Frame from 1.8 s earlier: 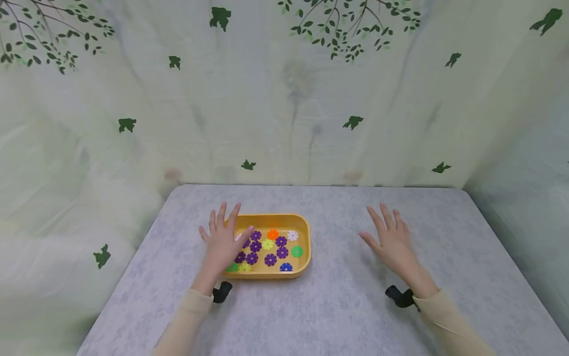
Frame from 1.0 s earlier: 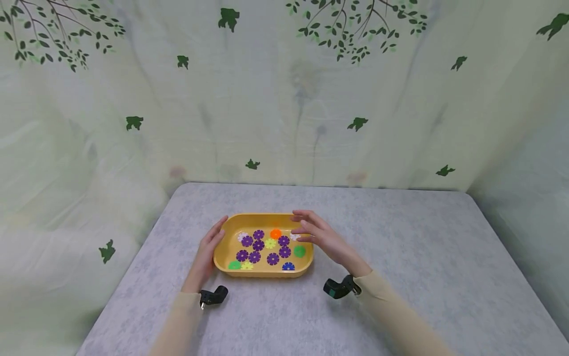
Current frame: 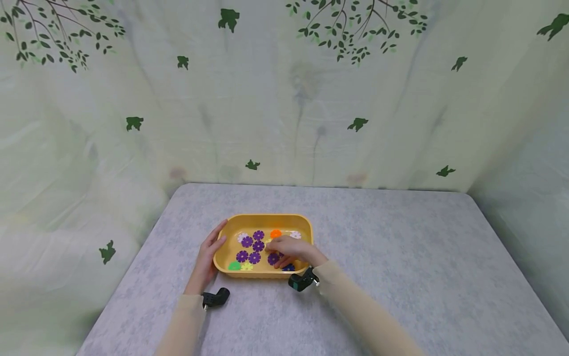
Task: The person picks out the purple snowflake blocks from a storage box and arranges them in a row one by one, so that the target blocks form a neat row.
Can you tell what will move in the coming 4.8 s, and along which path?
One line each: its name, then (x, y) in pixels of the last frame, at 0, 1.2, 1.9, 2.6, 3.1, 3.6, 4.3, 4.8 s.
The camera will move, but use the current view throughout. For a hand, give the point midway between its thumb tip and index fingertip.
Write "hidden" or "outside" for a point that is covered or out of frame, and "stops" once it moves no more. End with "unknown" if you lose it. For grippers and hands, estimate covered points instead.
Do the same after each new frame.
purple snowflake block: (273, 259) (292, 240) (333, 245) (330, 253) stops
right hand: (258, 249) (282, 235) (326, 241) (321, 248) (305, 227) (270, 234) (268, 245) (268, 251)

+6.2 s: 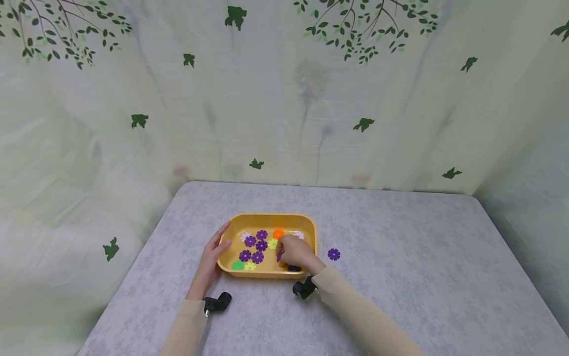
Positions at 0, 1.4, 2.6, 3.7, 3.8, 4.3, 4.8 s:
purple snowflake block: (280, 257) (342, 243) (350, 256) stops
right hand: (270, 258) (334, 240) (310, 226) (274, 234) (274, 235) (274, 242) (274, 233)

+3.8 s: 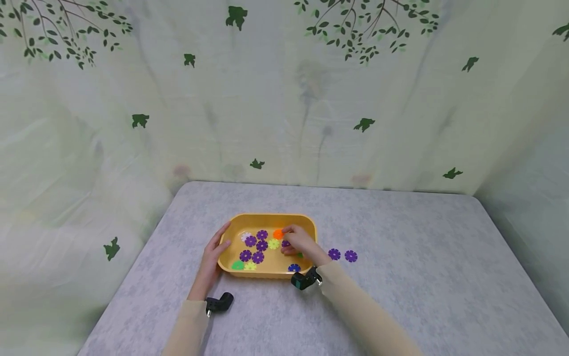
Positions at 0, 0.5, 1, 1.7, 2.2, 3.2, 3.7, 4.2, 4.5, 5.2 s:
purple snowflake block: (286, 244) (284, 244) (282, 238) (339, 238) (366, 254) stops
right hand: (275, 234) (274, 242) (275, 233) (332, 233) (358, 247) (317, 222) (264, 233) (246, 246) (244, 249) (252, 254)

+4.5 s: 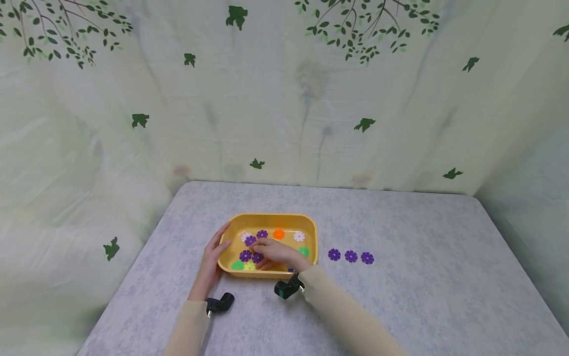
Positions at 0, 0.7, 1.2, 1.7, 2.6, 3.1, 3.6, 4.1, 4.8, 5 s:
purple snowflake block: (257, 257) (261, 255) (280, 237) (321, 232) (386, 257) stops
right hand: (244, 249) (251, 254) (272, 234) (315, 228) (378, 250) (372, 241) (324, 220) (269, 228) (254, 236) (253, 239)

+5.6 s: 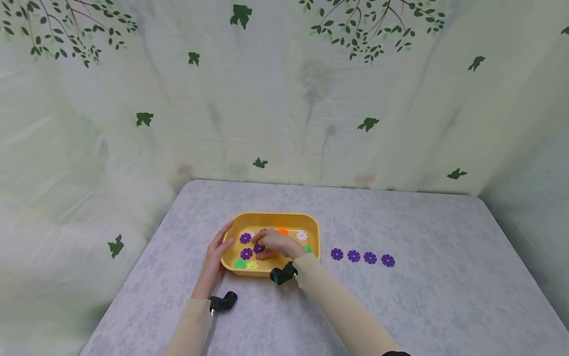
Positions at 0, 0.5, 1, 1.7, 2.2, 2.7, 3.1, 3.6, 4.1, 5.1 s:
purple snowflake block: (259, 248) (261, 250) (271, 237) (330, 228) (379, 242) (406, 258) stops
right hand: (247, 243) (250, 250) (261, 233) (322, 223) (371, 236) (397, 251) (397, 252) (360, 228) (294, 219) (254, 230)

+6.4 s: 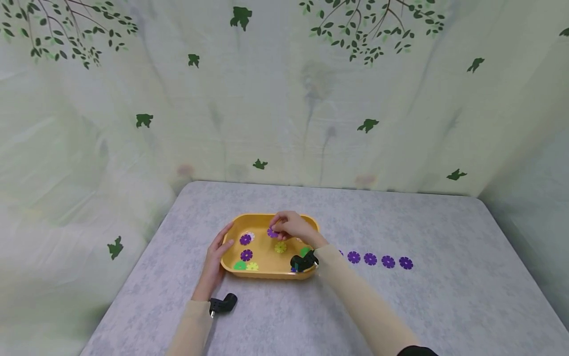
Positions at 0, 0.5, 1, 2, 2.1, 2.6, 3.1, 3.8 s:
purple snowflake block: (273, 232) (312, 223) (376, 234) (427, 264) stops
right hand: (263, 227) (302, 218) (368, 229) (419, 256) (418, 251) (376, 226) (308, 225) (245, 241)

